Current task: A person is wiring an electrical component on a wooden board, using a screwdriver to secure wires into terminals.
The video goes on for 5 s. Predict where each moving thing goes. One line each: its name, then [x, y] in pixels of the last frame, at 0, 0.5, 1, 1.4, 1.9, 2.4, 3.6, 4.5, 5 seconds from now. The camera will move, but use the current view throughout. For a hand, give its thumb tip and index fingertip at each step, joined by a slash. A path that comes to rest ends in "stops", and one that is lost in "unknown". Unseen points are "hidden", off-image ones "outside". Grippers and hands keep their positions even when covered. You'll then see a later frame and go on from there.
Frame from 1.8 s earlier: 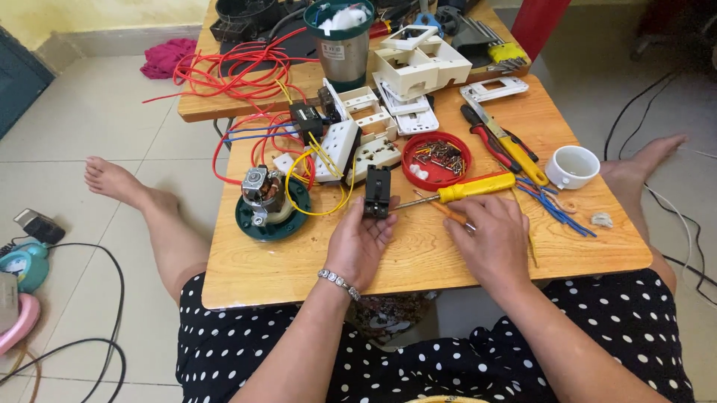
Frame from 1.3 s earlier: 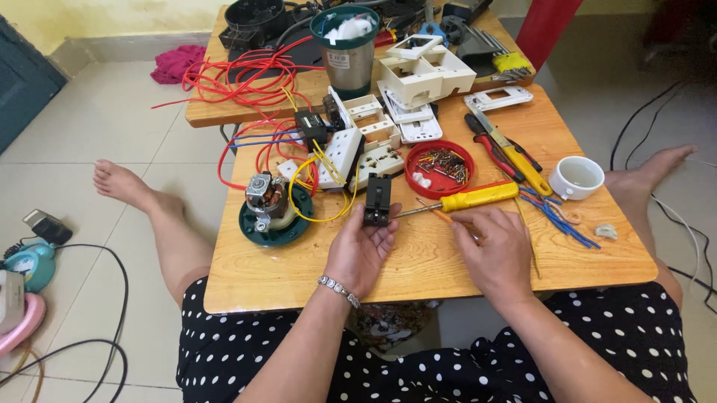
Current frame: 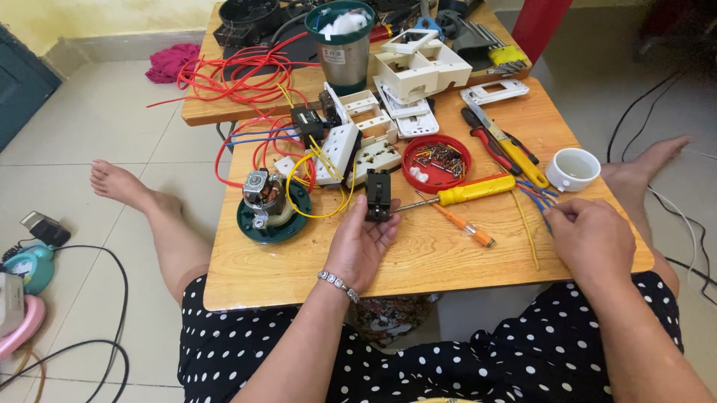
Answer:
short yellow wire: [525, 229] [525, 229] [525, 229] [528, 213] [524, 213] [524, 240] [409, 275] [404, 281] [409, 277]
short blue wire: [541, 210] [533, 222] [533, 222] [537, 211] [531, 215] [523, 228] [417, 262] stops
right hand: [552, 213]/[560, 220] [540, 210]/[548, 216] [526, 218]/[543, 224] [537, 225]/[549, 229] [541, 229]/[548, 224] [519, 222]/[518, 220] [401, 267]/[419, 257] stops

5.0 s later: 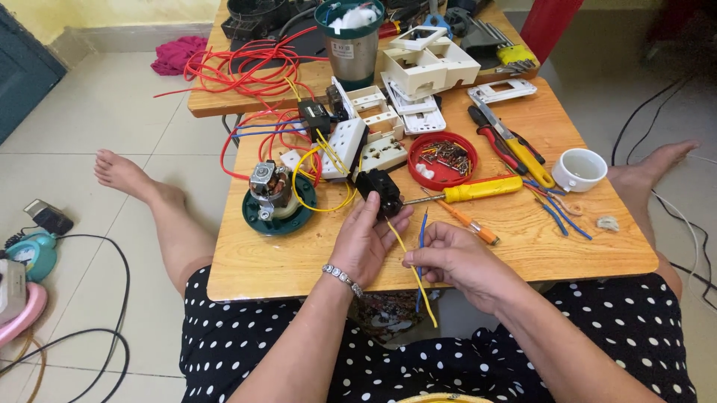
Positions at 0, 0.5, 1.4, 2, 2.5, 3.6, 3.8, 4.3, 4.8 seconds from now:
black circuit breaker: [380, 191] [384, 190] [388, 191] [369, 191] [375, 191] [357, 199] stops
yellow-handled screwdriver: [462, 193] [462, 193] [462, 193] [462, 193] [462, 193] [461, 193] [461, 194] [492, 206] [499, 256]
short yellow wire: [416, 272] [412, 266] [396, 270] [392, 266] [390, 276] [343, 290] [342, 289] [338, 288] [328, 291]
short blue wire: [420, 260] [418, 256] [409, 252] [400, 256] [402, 260] hidden hidden hidden [549, 207]
left hand: [375, 193]/[385, 192] [383, 193]/[389, 196] [384, 181]/[387, 192] [347, 172]/[377, 186] [342, 176]/[386, 206] [336, 182]/[355, 211] [333, 182]/[355, 212] [333, 181]/[353, 213] [339, 182]/[355, 220]
right hand: [404, 261]/[421, 248] [402, 258]/[418, 248] [389, 257]/[404, 249] [382, 255]/[398, 246] [384, 260]/[398, 249] [470, 206]/[464, 185] [469, 206]/[463, 185] [499, 215]/[495, 196] [519, 267]/[504, 249]

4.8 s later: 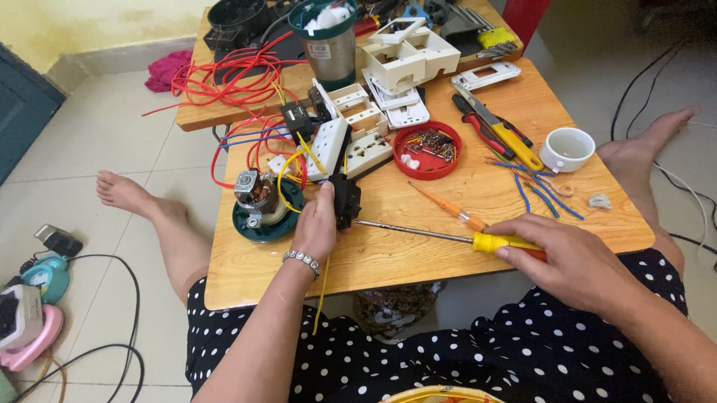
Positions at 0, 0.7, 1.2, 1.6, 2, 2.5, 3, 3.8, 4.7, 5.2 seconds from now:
black circuit breaker: [346, 200] [352, 200] [360, 205] [358, 203] [357, 204] [354, 201] stops
yellow-handled screwdriver: [486, 243] [479, 239] [483, 244] [482, 246] [483, 240] [476, 229] [479, 229] [480, 233] [481, 230] [479, 237]
short yellow wire: [323, 290] [327, 290] [324, 297] [327, 296] [331, 297] [331, 293] [335, 293] stops
left hand: [324, 183]/[344, 218] [332, 186]/[347, 213] [346, 190]/[350, 205] [340, 189]/[351, 207] [339, 192]/[348, 208] stops
right hand: [508, 252]/[494, 235] [499, 247]/[487, 229] [499, 248]/[487, 233] [503, 266]/[500, 244] [493, 252]/[483, 233] [484, 226]/[478, 234] [494, 233]/[487, 239] [495, 242]/[483, 235] [498, 241]/[488, 233] [491, 254]/[483, 243]

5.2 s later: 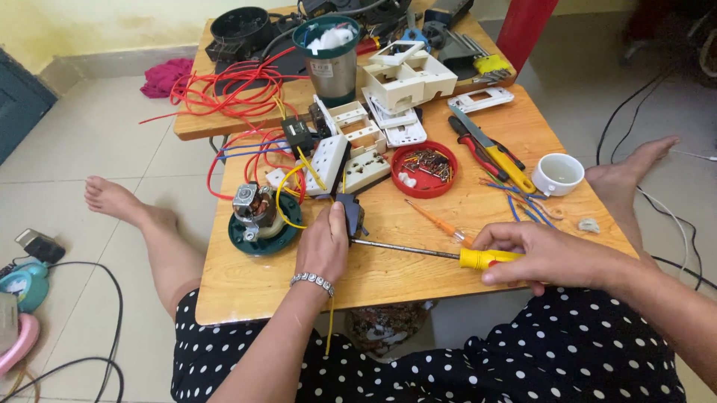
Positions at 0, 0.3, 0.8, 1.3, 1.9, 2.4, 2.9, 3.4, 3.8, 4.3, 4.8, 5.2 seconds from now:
black circuit breaker: [352, 216] [352, 217] [356, 221] [338, 216] [343, 219] [343, 219] [360, 226] [368, 223] [371, 216] [380, 218] stops
yellow-handled screwdriver: [473, 259] [473, 257] [476, 261] [515, 245] [491, 216] [474, 206] stops
short yellow wire: [332, 309] [334, 309] [336, 310] [337, 298] [327, 301] [340, 298] [363, 307] [376, 302] [376, 275] [398, 278] [399, 285] [401, 291]
short blue wire: [513, 209] [513, 209] [513, 209] [513, 209] [513, 209] [517, 226] [521, 241] [522, 226] [448, 274] [415, 291] stops
left hand: [335, 204]/[342, 220] [336, 207]/[342, 222] [343, 211]/[340, 228] [316, 201]/[338, 215] [317, 197]/[354, 229] [319, 207]/[364, 210] [341, 212]/[376, 219] [358, 221]/[382, 228] [353, 204]/[380, 213] [364, 206]/[365, 201] [371, 207]/[366, 201] [373, 209]/[368, 198]
right hand: [485, 276]/[476, 265] [485, 267]/[473, 267] [485, 258]/[482, 274] [526, 245]/[517, 253] [488, 234]/[503, 219] [468, 219]/[483, 201] [525, 224]/[532, 227] [527, 235]/[534, 241] [453, 264]/[434, 269] [419, 283]/[411, 295] stops

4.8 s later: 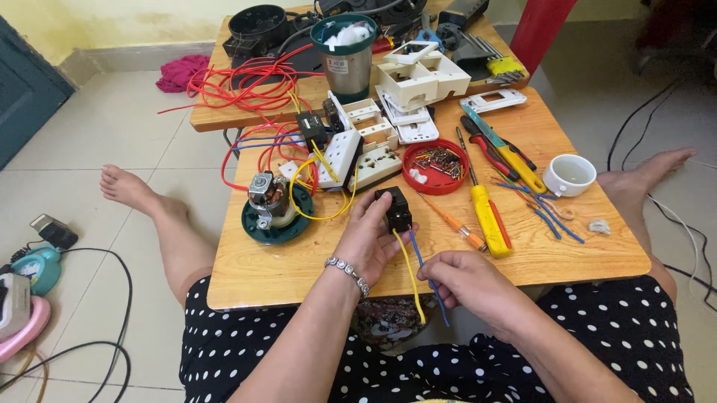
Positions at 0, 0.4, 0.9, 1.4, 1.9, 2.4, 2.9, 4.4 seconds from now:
black circuit breaker: [395, 209] [397, 209] [396, 207] [390, 198] [390, 191] [405, 210] [399, 207] [401, 205]
yellow-handled screwdriver: [481, 198] [481, 198] [481, 198] [481, 198] [481, 198] [481, 198] [481, 198] [491, 293]
short yellow wire: [410, 274] [411, 281] [407, 283] [400, 275] [374, 269] hidden hidden hidden
short blue wire: [429, 276] [428, 277] [423, 276] [407, 264] [384, 265] [354, 251] hidden hidden
left hand: [386, 197]/[380, 192] [388, 198]/[381, 190] [393, 193]/[376, 183] [393, 192]/[385, 190] [396, 225]/[380, 178] [383, 233]/[402, 188] [379, 226]/[388, 191] [373, 218]/[388, 200]
right hand: [428, 271]/[420, 285] [427, 269]/[420, 279] [416, 265]/[411, 274] [410, 257]/[403, 265] [391, 248]/[385, 256] [416, 232]/[410, 189] [421, 231]/[406, 191] [498, 320]/[493, 294]

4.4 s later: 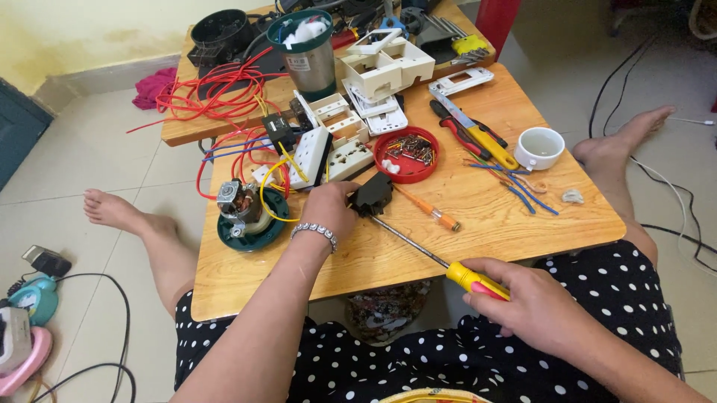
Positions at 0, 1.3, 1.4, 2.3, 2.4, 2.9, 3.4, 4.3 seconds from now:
yellow-handled screwdriver: [459, 274] [458, 249] [454, 255] [452, 258] [454, 256] [452, 257] [452, 248] [455, 251]
left hand: [345, 212]/[358, 193] [339, 208]/[343, 196] stops
right hand: [471, 299]/[468, 274] [463, 264]/[471, 253] [461, 259]/[460, 276] [462, 284]/[459, 254] [461, 279]/[461, 252] [462, 288]/[458, 260] [455, 265]/[453, 251] [469, 276]/[459, 244]

